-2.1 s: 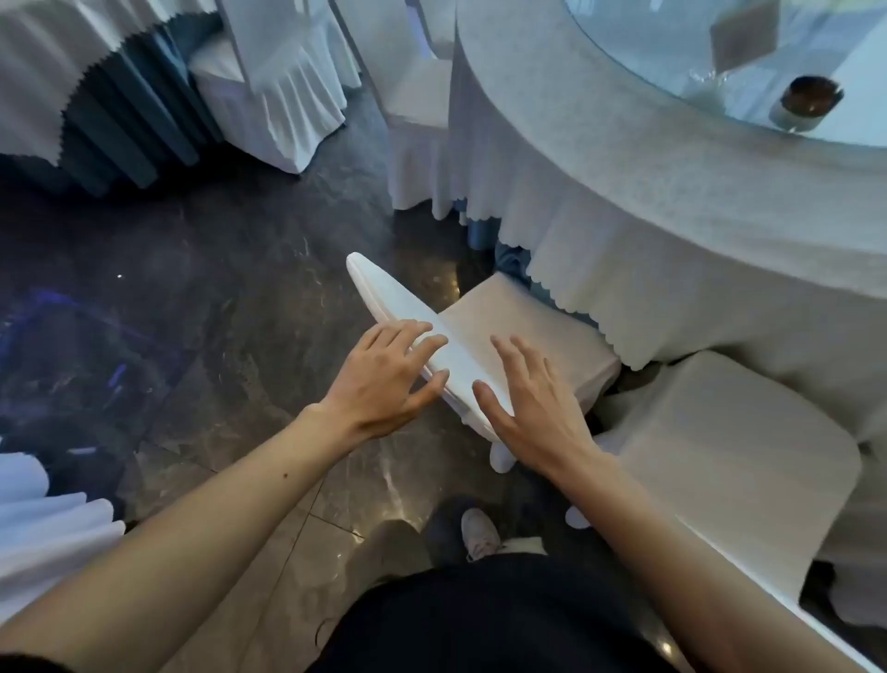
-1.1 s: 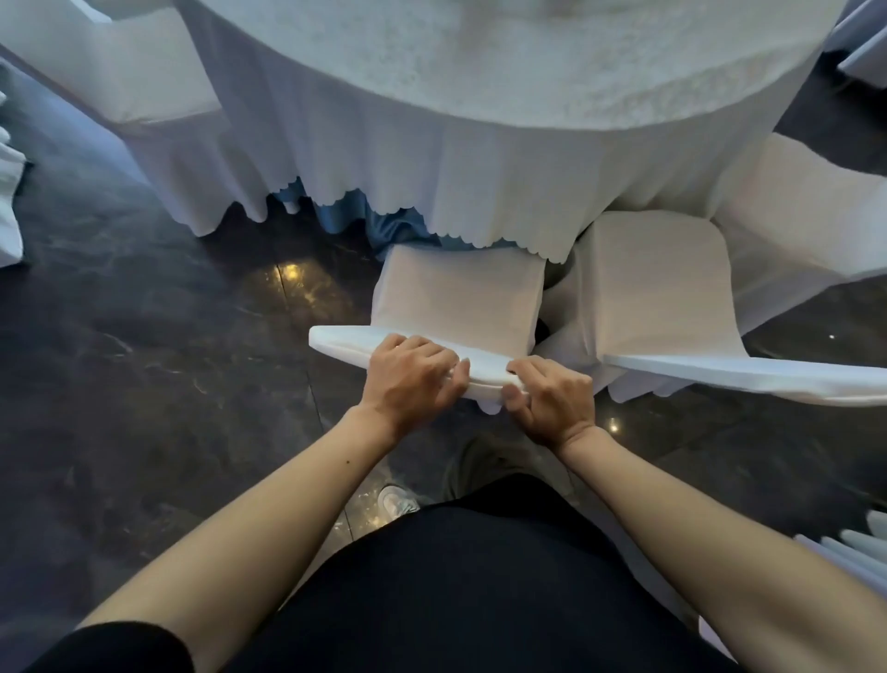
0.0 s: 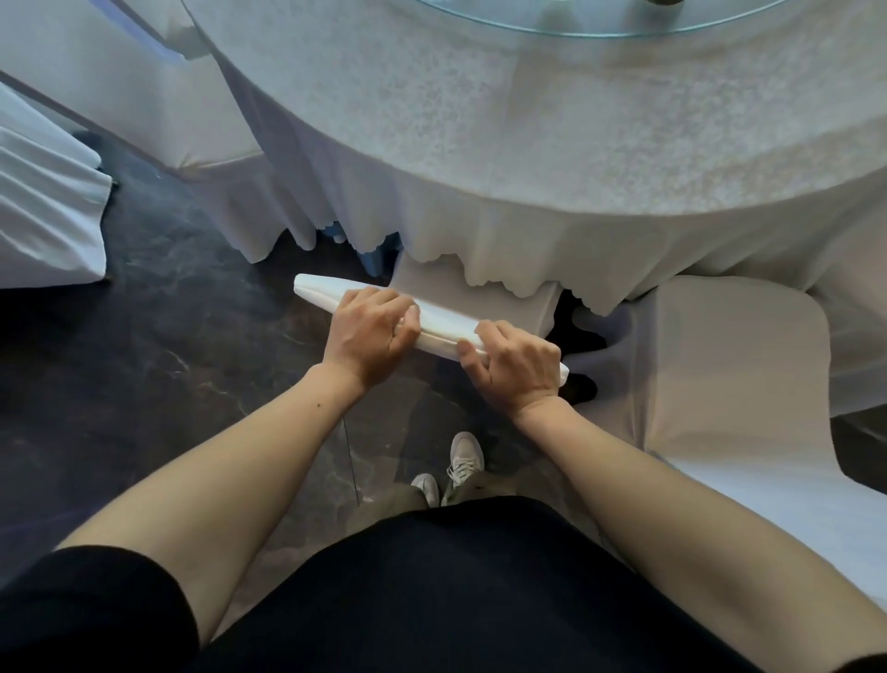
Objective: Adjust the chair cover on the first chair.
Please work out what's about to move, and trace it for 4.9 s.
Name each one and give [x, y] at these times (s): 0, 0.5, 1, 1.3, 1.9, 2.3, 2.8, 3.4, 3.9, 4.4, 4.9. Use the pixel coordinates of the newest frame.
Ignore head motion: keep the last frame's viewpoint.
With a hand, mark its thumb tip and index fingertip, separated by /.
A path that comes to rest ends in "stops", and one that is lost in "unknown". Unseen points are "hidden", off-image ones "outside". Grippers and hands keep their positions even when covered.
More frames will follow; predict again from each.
white covered banquet chair: [741, 423] [741, 423] [741, 423] [741, 423] [741, 423] [758, 413] [741, 410] [728, 415] [710, 381] [694, 329] [690, 324]
left hand: [408, 304]/[405, 317] [412, 351]/[414, 314] [538, 513]/[549, 456] [701, 625]/[708, 566] outside outside outside outside outside outside/[840, 400] [884, 406]/[823, 413]
right hand: [464, 334]/[488, 345] [475, 360]/[489, 342] [622, 522]/[650, 482] [783, 646]/[810, 602] outside outside outside outside outside outside outside

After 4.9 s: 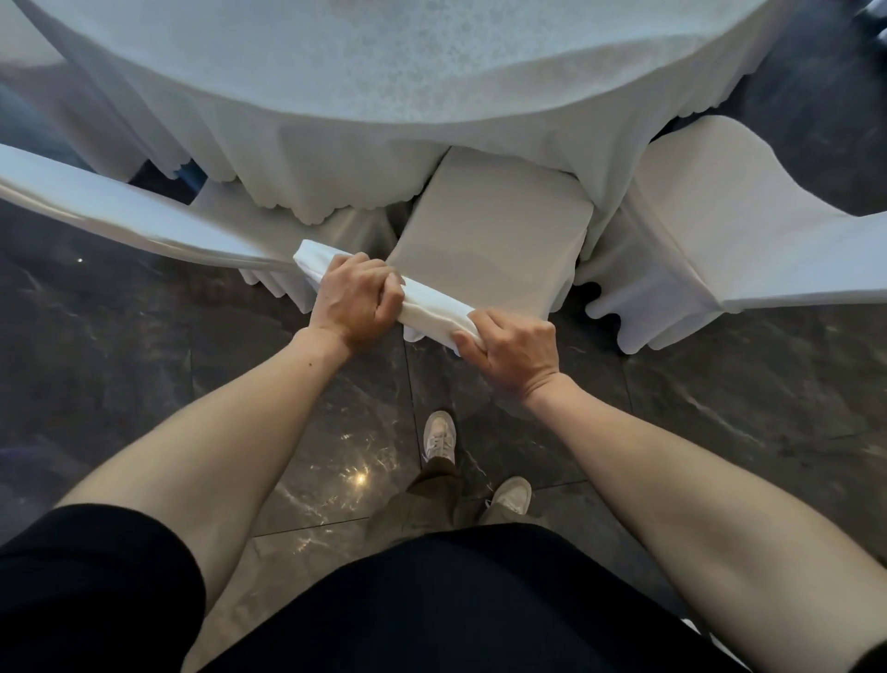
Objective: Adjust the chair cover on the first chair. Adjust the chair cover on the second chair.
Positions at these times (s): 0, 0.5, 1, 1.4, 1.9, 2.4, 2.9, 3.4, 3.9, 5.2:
white covered banquet chair: [471, 264] [468, 266] [472, 263] [483, 282] stops
white covered banquet chair: [728, 243] [728, 243] [728, 243] [728, 243] [728, 243] [728, 243] [728, 243] [746, 228] [727, 227] [670, 154]
left hand: [392, 274]/[389, 293] [402, 283]/[400, 302] [410, 280]/[404, 294] [573, 339]/[564, 322] outside outside outside outside outside outside
right hand: [461, 322]/[479, 319] [479, 323]/[495, 319] [478, 322]/[499, 326] [641, 340]/[635, 319] outside outside outside outside outside outside

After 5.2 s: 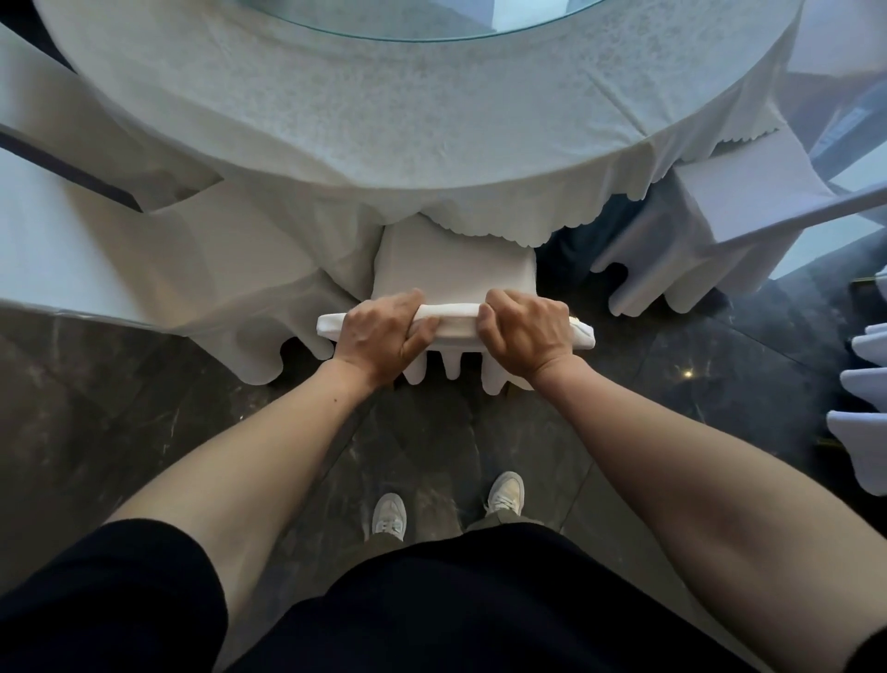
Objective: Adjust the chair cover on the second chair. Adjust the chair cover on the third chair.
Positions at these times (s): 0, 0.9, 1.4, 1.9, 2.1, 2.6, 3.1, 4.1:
white covered banquet chair: [741, 208] [741, 208] [741, 208] [741, 208] [741, 208] [741, 208] [733, 213] [716, 230]
left hand: [432, 311]/[410, 314] [514, 383]/[529, 336] outside outside outside outside outside outside
right hand: [487, 302]/[503, 320] [563, 371]/[582, 337] outside outside outside outside outside outside

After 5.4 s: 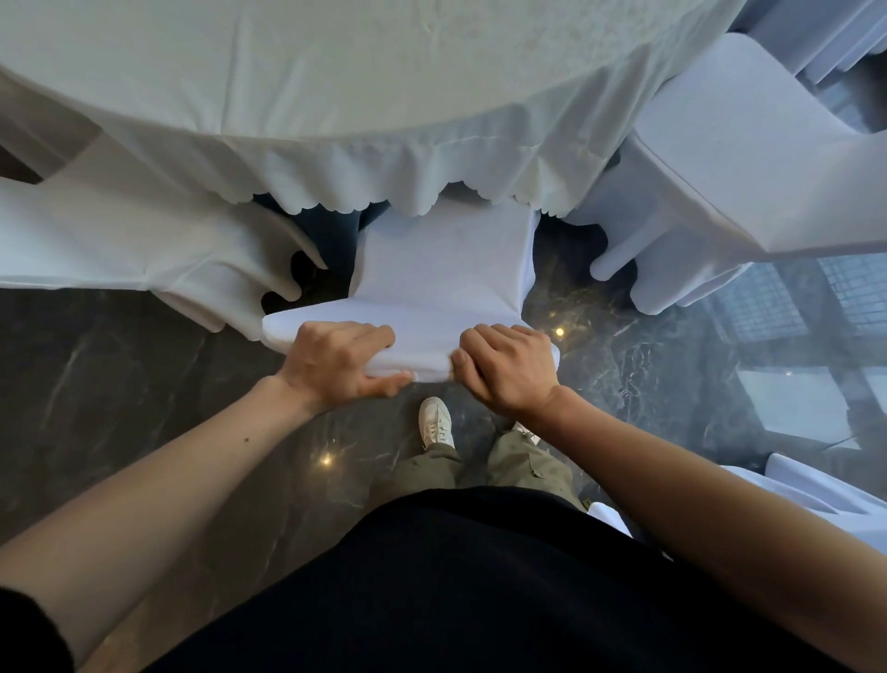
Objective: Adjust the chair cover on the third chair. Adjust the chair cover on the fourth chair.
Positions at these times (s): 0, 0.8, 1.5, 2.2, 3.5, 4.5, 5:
white covered banquet chair: [437, 298] [430, 253] [424, 276] stops
white covered banquet chair: [748, 187] [748, 187] [748, 187] [748, 187] [799, 162] [768, 119] [738, 69]
left hand: [410, 363]/[378, 337] [397, 268]/[379, 257] [589, 270]/[584, 236] outside outside outside outside
right hand: [462, 336]/[481, 353] [459, 253]/[476, 271] [635, 269]/[641, 233] outside outside outside outside

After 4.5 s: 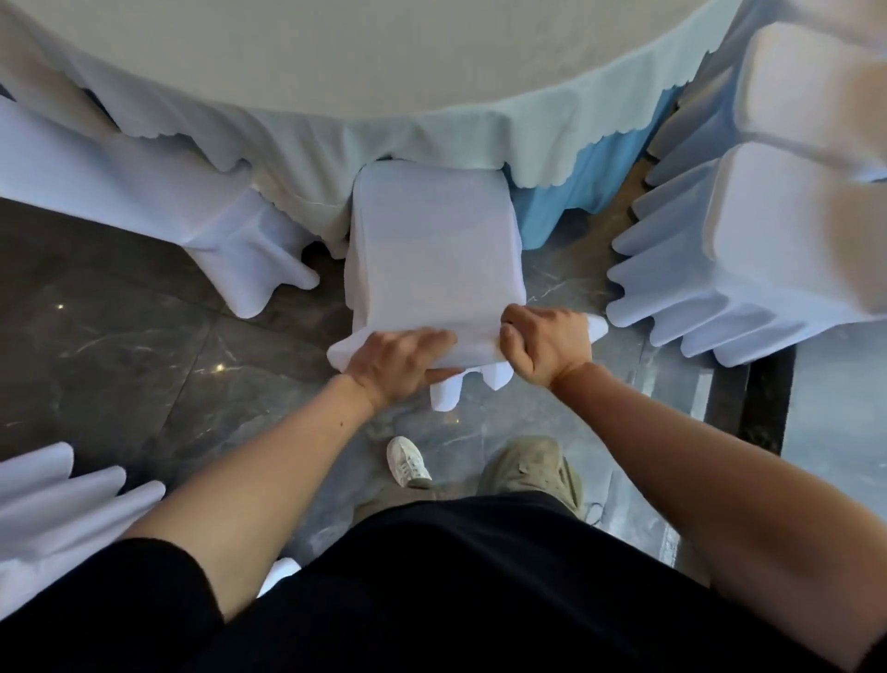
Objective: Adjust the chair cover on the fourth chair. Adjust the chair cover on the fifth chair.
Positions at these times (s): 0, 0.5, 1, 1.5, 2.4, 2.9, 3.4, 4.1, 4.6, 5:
white covered banquet chair: [443, 284] [443, 232] [442, 229] [449, 218] [333, 220] stops
left hand: [459, 358]/[448, 332] [473, 246]/[457, 221] [478, 238]/[450, 226] [448, 245]/[438, 218] [25, 251]/[22, 234] outside outside outside outside outside
right hand: [507, 318]/[517, 325] [516, 197]/[526, 215] [520, 193]/[533, 213] [472, 215]/[470, 213] [63, 225]/[74, 204] outside outside outside outside outside

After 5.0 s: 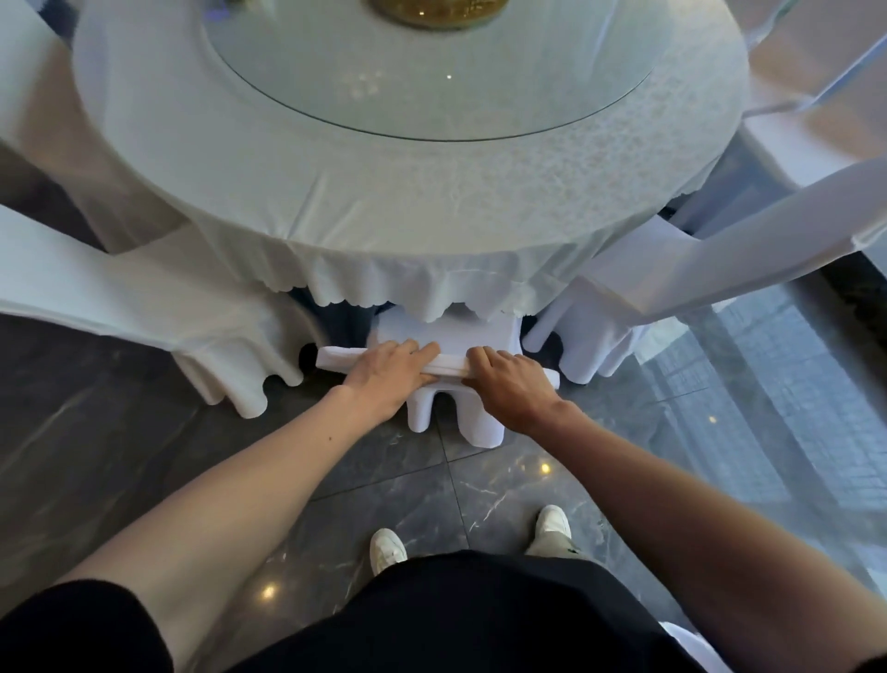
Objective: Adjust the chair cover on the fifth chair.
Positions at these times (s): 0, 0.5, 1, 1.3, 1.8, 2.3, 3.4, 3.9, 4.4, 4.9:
white covered banquet chair: [446, 361] [517, 388] [525, 390] [530, 389] [493, 355] [491, 362] [497, 362] [475, 319] [480, 319] [520, 322]
left hand: [443, 375]/[433, 357] [632, 433]/[599, 406] [626, 406]/[591, 420] [606, 402]/[589, 420] [510, 339]/[499, 359] [508, 359]/[491, 377] [499, 365]/[491, 379] [462, 305]/[453, 326] [472, 309]/[462, 323] [599, 297]/[582, 288]
right hand: [480, 378]/[485, 368] [642, 414]/[636, 396] [650, 390]/[650, 406] [644, 383]/[646, 401] [561, 332]/[572, 353] [551, 353]/[561, 370] [548, 351]/[557, 370] [512, 295]/[524, 315] [518, 308]/[518, 320] [634, 287]/[627, 274]

